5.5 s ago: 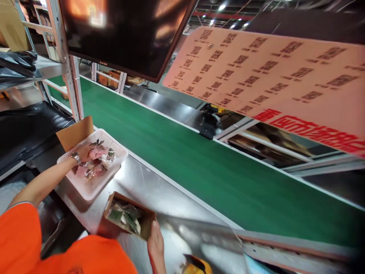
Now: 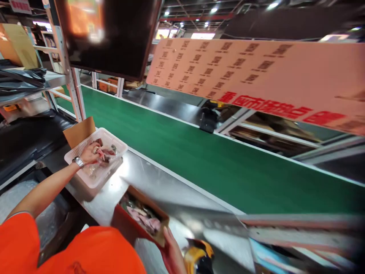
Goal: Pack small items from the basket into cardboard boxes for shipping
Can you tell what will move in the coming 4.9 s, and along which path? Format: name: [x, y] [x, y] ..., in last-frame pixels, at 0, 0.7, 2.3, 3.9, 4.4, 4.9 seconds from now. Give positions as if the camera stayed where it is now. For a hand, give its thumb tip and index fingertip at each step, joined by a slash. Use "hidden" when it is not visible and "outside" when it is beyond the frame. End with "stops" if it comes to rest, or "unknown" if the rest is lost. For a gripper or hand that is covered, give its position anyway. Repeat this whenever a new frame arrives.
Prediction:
small brown cardboard box: [141, 218] [135, 211] [141, 218] stops
handful of small clear-wrapped items: [103, 155] [143, 213] [129, 205] hidden hidden hidden
bunch of dark items in clear packets: [112, 151] [112, 151] [112, 151] [109, 154] [121, 150] [140, 210]
left hand: [99, 155]/[101, 149] [131, 211]/[140, 212] [123, 175]/[128, 176] [100, 154]/[101, 152] unknown
right hand: [162, 226]/[159, 221] [160, 231]/[161, 218] [133, 209]/[130, 202] [114, 159]/[113, 160] [124, 159]/[124, 158] [149, 227]/[148, 220]

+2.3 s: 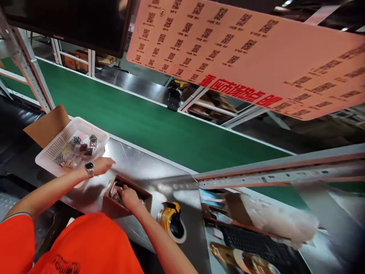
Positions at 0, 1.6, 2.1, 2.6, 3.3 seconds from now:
bunch of dark items in clear packets: [84, 145] [87, 144] [97, 139] [127, 198] [136, 207]
left hand: [108, 167]/[113, 166] [79, 147]/[81, 145] unknown
right hand: [120, 195]/[117, 188] [96, 150]/[95, 151] [106, 151]/[107, 149] [137, 208]/[135, 201] [140, 211]/[135, 196]

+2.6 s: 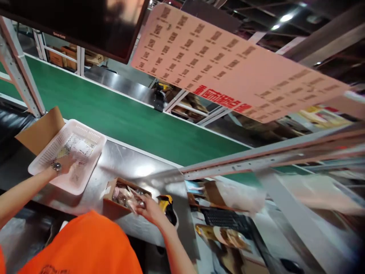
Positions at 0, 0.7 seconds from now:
left hand: [77, 170]/[77, 167] [124, 204]/[125, 190]

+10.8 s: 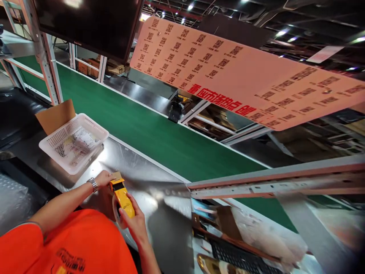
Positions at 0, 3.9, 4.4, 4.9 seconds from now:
small brown cardboard box: [109, 190] [126, 186] [128, 188] [128, 188]
yellow tape dispenser with tape roll: [121, 201] [152, 216] stops
white shipping label: hidden hidden [121, 188] [128, 231]
left hand: [118, 174]/[112, 183] [94, 145]/[99, 146] [116, 189]/[123, 179] [129, 244]/[121, 236]
right hand: [121, 209]/[124, 195] [116, 192]/[124, 180] [121, 188]/[118, 192] [144, 229]/[142, 230]

